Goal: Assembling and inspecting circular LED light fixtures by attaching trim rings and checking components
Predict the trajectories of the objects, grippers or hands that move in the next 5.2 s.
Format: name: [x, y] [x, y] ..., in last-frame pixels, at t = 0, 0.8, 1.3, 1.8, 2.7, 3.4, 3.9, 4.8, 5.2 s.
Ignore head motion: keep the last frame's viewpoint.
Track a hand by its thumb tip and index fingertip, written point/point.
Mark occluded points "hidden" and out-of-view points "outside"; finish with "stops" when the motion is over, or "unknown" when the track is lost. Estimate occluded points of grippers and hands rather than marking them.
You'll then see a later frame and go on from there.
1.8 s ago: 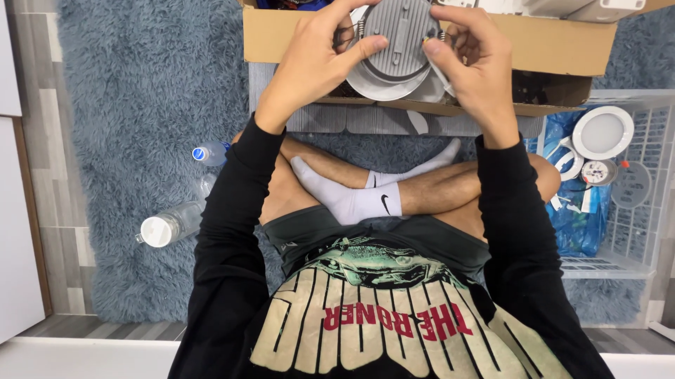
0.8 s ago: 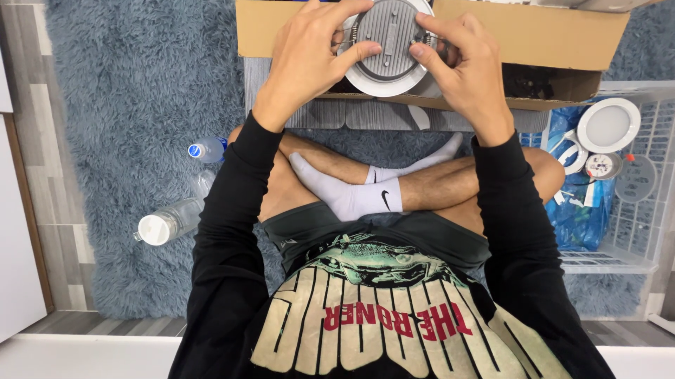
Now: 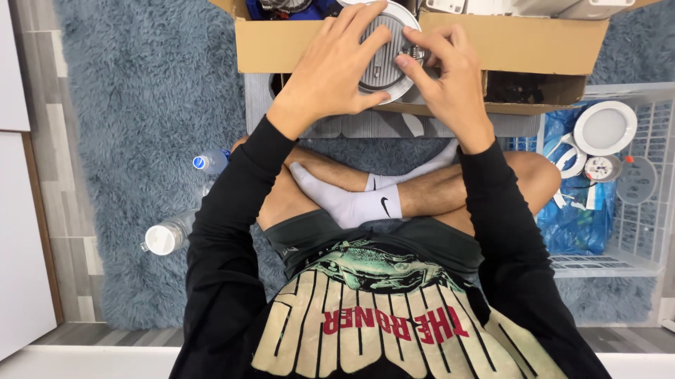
grey ribbed LED housing with white wire: [382, 53] [393, 102] [408, 142] [408, 147] [402, 149] [405, 157] [406, 158] [406, 159] [401, 164]
white round light trim with fitted diffuser: [382, 53] [418, 99] [431, 140] [425, 143] [419, 147] [422, 154] [425, 157] [423, 156] [421, 166]
left hand: [388, 94]/[383, 42] [408, 146]/[405, 69] [419, 189]/[415, 108] [419, 197]/[415, 116] [417, 193]/[406, 118] [422, 198]/[414, 126] [422, 195]/[412, 122] [426, 197]/[414, 114] [418, 211]/[415, 123]
right hand: [401, 58]/[405, 33] [490, 113]/[452, 54] [425, 207]/[452, 84] [423, 205]/[438, 90] [429, 183]/[431, 89] [450, 160]/[419, 92] [466, 161]/[416, 91] [440, 165]/[427, 91] [465, 158]/[425, 115]

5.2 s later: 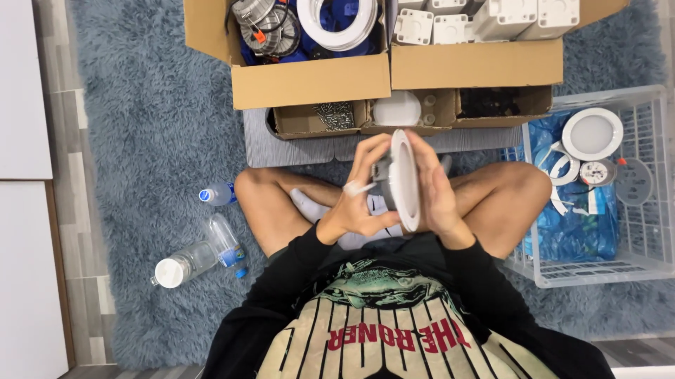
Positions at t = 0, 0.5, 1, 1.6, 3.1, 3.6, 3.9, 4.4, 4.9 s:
white round light trim with fitted diffuser: [405, 181] [497, 200] [629, 154] [541, 145] [531, 149] stops
white trim ring: [335, 13] [335, 13] [335, 13] [335, 13] hidden hidden hidden [351, 100] [343, 104]
left hand: [405, 223]/[393, 143] [428, 236]/[433, 187] [373, 226]/[369, 207] [375, 219]/[367, 207] unknown
right hand: [446, 171]/[407, 135] [521, 197]/[518, 176] [629, 170]/[639, 170] [544, 158]/[543, 155] [513, 156]/[516, 160] [514, 158]/[515, 160] [516, 158]/[519, 161] [431, 162]/[432, 154] [394, 109]/[411, 125]

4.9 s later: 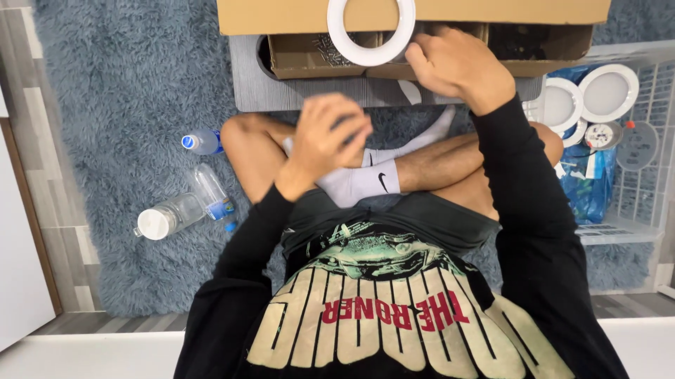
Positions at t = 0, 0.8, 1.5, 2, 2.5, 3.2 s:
frosted white diffuser disc: hidden hidden [434, 50] [438, 94] [401, 79] [372, 29]
left hand: [370, 126]/[363, 123] [391, 193]/[390, 188] [388, 188]/[388, 181] [424, 147]/[418, 114] [411, 115]/[409, 82] [378, 54]/[367, 28]
right hand: [414, 46]/[430, 69] [416, 40]/[437, 70] [448, 51]/[454, 54] [443, 101]/[462, 90] [437, 121]/[441, 107] [376, 165]/[370, 159]

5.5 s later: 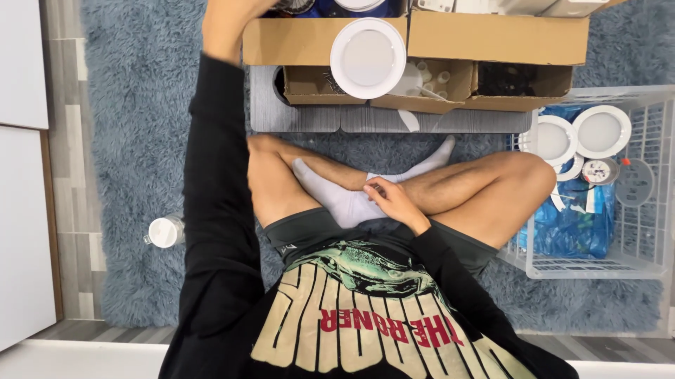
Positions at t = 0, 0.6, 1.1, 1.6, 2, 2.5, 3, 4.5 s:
grey LED housing with orange clips: hidden [378, 116] [396, 126] [401, 93] [389, 44] [375, 50] [372, 54] [373, 61]
right hand: [368, 189]/[365, 187] [393, 167]/[416, 131] [408, 147]/[426, 131] [426, 104]/[433, 91] [422, 38]/[433, 29] [397, 44]/[399, 43] [393, 50]/[396, 48] [390, 52]/[398, 52]

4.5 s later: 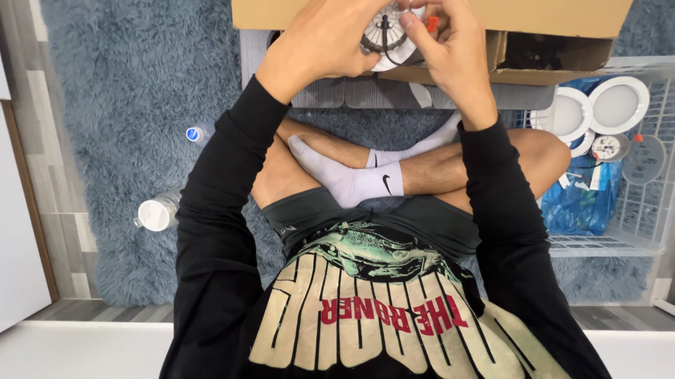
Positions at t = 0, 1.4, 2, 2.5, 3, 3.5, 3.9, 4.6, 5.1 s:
white trim ring: [386, 33] [439, 120] [434, 121] [459, 136] [482, 144] [435, 136] [424, 134] [406, 141] [399, 134]
frosted white diffuser disc: hidden hidden hidden hidden [480, 144] [434, 137] [424, 134] [406, 142] [399, 135]
grey LED housing with orange clips: [386, 26] [412, 123] [411, 127] [431, 140] [449, 144] [398, 131] [358, 132] [356, 142] [350, 139]
left hand: [373, 53]/[398, 4] [412, 156]/[422, 94] [415, 162]/[417, 101] [427, 166]/[430, 117] [453, 178]/[447, 118] [412, 152]/[390, 107] [360, 143]/[354, 109] [386, 153]/[362, 119] [379, 146]/[353, 117]
right hand: [406, 15]/[415, 16] [420, 179]/[449, 61] [422, 174]/[436, 78] [441, 174]/[444, 95] [512, 165]/[449, 112] [467, 134]/[426, 119] [444, 141]/[405, 115] [399, 157]/[407, 130] [394, 145]/[413, 123]

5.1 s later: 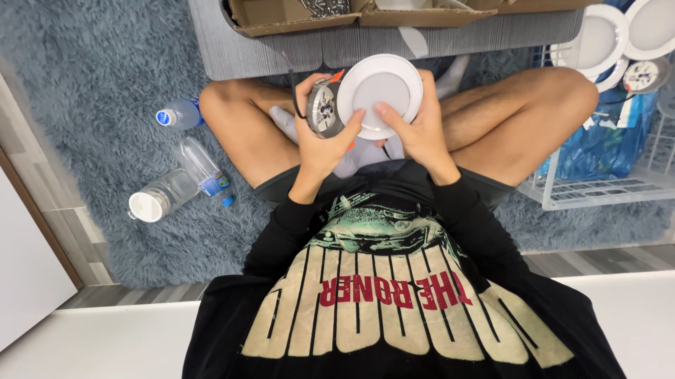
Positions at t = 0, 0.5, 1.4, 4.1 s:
white trim ring: [380, 97] [365, 40] outside outside
frosted white diffuser disc: [380, 98] [367, 39] outside hidden
grey LED housing with orange clips: [325, 107] [288, 44] outside outside
left hand: [360, 111]/[325, 79] [341, 53]/[280, 5] outside outside
right hand: [377, 108]/[399, 77] [343, 104]/outside outside outside

